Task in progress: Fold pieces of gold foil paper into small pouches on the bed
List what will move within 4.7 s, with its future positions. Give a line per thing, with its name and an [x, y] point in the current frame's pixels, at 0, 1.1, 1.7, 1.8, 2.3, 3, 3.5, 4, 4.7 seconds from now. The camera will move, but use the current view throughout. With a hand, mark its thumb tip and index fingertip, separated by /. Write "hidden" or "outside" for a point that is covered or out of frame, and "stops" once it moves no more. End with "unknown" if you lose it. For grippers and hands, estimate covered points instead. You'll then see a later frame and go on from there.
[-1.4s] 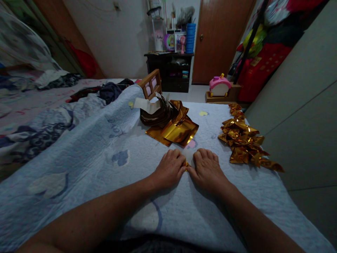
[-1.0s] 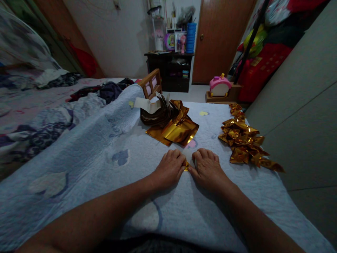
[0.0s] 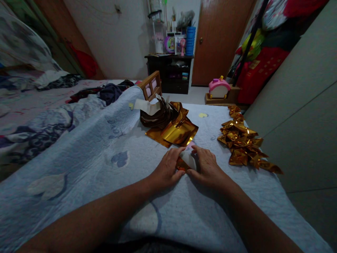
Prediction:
left hand: [183, 171]/[187, 150] [185, 168]/[182, 144] [180, 166]/[188, 162] [181, 167]/[186, 164] [186, 173]/[186, 174] [185, 173]/[185, 174] [181, 175]/[179, 175] stops
right hand: [190, 169]/[189, 148] [187, 161]/[184, 156] [190, 158]/[193, 147] [190, 159]/[194, 149] [191, 162]/[190, 160] [191, 174]/[186, 173] [186, 172]/[185, 174] stops

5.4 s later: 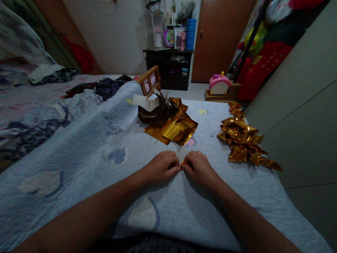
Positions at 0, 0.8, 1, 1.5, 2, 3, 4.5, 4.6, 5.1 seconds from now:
left hand: [179, 167]/[176, 171] [179, 166]/[175, 169] [178, 166]/[176, 169] [177, 167]/[176, 168] [179, 167]/[177, 168] [178, 168]/[178, 169] [183, 165]/[183, 164] [183, 165]/[184, 158] [184, 166]/[189, 148]
right hand: [183, 165]/[184, 168] [184, 163]/[185, 166] [184, 163]/[185, 166] [185, 162]/[184, 165] [184, 162]/[182, 167] [186, 164]/[182, 151] [189, 159]/[190, 157] [188, 159]/[190, 155] [190, 160]/[188, 158]

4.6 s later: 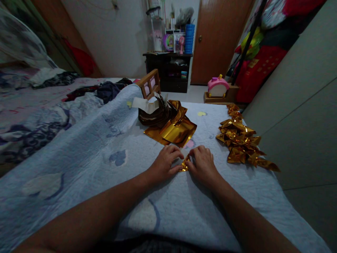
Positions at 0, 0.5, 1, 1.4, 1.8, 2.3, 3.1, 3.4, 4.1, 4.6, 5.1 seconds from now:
partly folded gold foil paper with white backing: [184, 163] [184, 163] [182, 162] [178, 157] [180, 159] [185, 165] [183, 168] [181, 163] [179, 165] [184, 167] [184, 167]
left hand: [183, 167]/[184, 160] [183, 167]/[188, 149] [181, 168]/[187, 151] [185, 164]/[183, 155] [183, 167]/[183, 151] [181, 167]/[182, 168] [185, 166]/[183, 165] [183, 160]/[182, 158] [181, 161]/[184, 161] [179, 162]/[188, 161] [179, 163]/[185, 161]
right hand: [188, 161]/[189, 157] [189, 162]/[188, 160] [186, 164]/[183, 160] [184, 160]/[183, 166] [185, 161]/[186, 169] [185, 159]/[186, 168] [185, 161]/[187, 168] [184, 160]/[185, 168] [187, 159]/[189, 166] [188, 158]/[192, 160] [190, 158]/[190, 160]

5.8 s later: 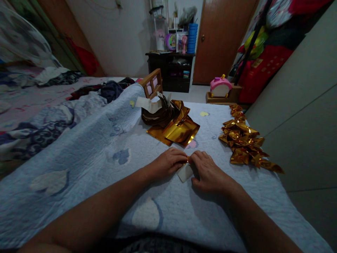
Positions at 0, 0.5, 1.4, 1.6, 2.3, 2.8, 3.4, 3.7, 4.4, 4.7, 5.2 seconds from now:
right hand: [195, 176]/[190, 168] [192, 170]/[190, 159] [195, 159]/[195, 161] [195, 158]/[194, 160] [194, 159]/[193, 161] [195, 157]/[192, 150] [191, 170]/[186, 166] [187, 172]/[185, 175] [186, 165]/[187, 168] [186, 164]/[186, 167] [186, 164]/[185, 166]

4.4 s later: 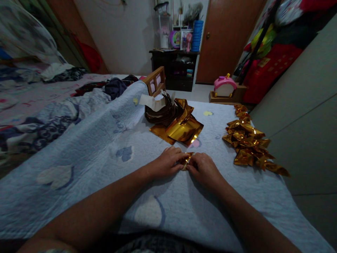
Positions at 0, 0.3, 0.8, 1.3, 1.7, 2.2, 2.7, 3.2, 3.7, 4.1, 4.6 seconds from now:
left hand: [183, 166]/[191, 157] [184, 166]/[192, 158] [186, 168]/[191, 157] [186, 168]/[190, 159] [186, 169]/[190, 158] [186, 169]/[190, 157] [186, 169]/[191, 158] [185, 169]/[192, 157] [185, 168]/[183, 163] [187, 167]/[183, 164] [185, 159]/[187, 158]
right hand: [189, 165]/[190, 168] [189, 163]/[189, 166] [189, 163]/[188, 165] [189, 163]/[188, 164] [189, 164]/[191, 164] [188, 166]/[191, 162] [193, 164]/[198, 158] [198, 155]/[194, 152] [195, 156]/[194, 157] [197, 155]/[196, 155] [194, 158]/[194, 156]

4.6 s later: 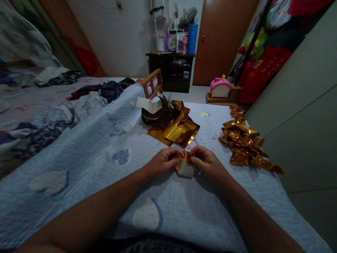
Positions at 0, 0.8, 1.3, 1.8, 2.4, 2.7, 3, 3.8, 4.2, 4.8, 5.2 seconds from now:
left hand: [182, 161]/[184, 159] [180, 159]/[182, 156] [180, 161]/[183, 157] [180, 171]/[181, 169] [182, 177]/[182, 169] [183, 174]/[183, 168] [183, 175]/[184, 167] [184, 165]/[183, 167] stops
right hand: [190, 159]/[190, 157] [191, 160]/[187, 160] [184, 159]/[180, 159] [191, 176]/[181, 165] [189, 173]/[184, 170] [191, 175]/[185, 170] [188, 172]/[179, 168] [193, 164]/[190, 164] [191, 163]/[184, 160] [189, 163]/[184, 163] [186, 166]/[185, 163]

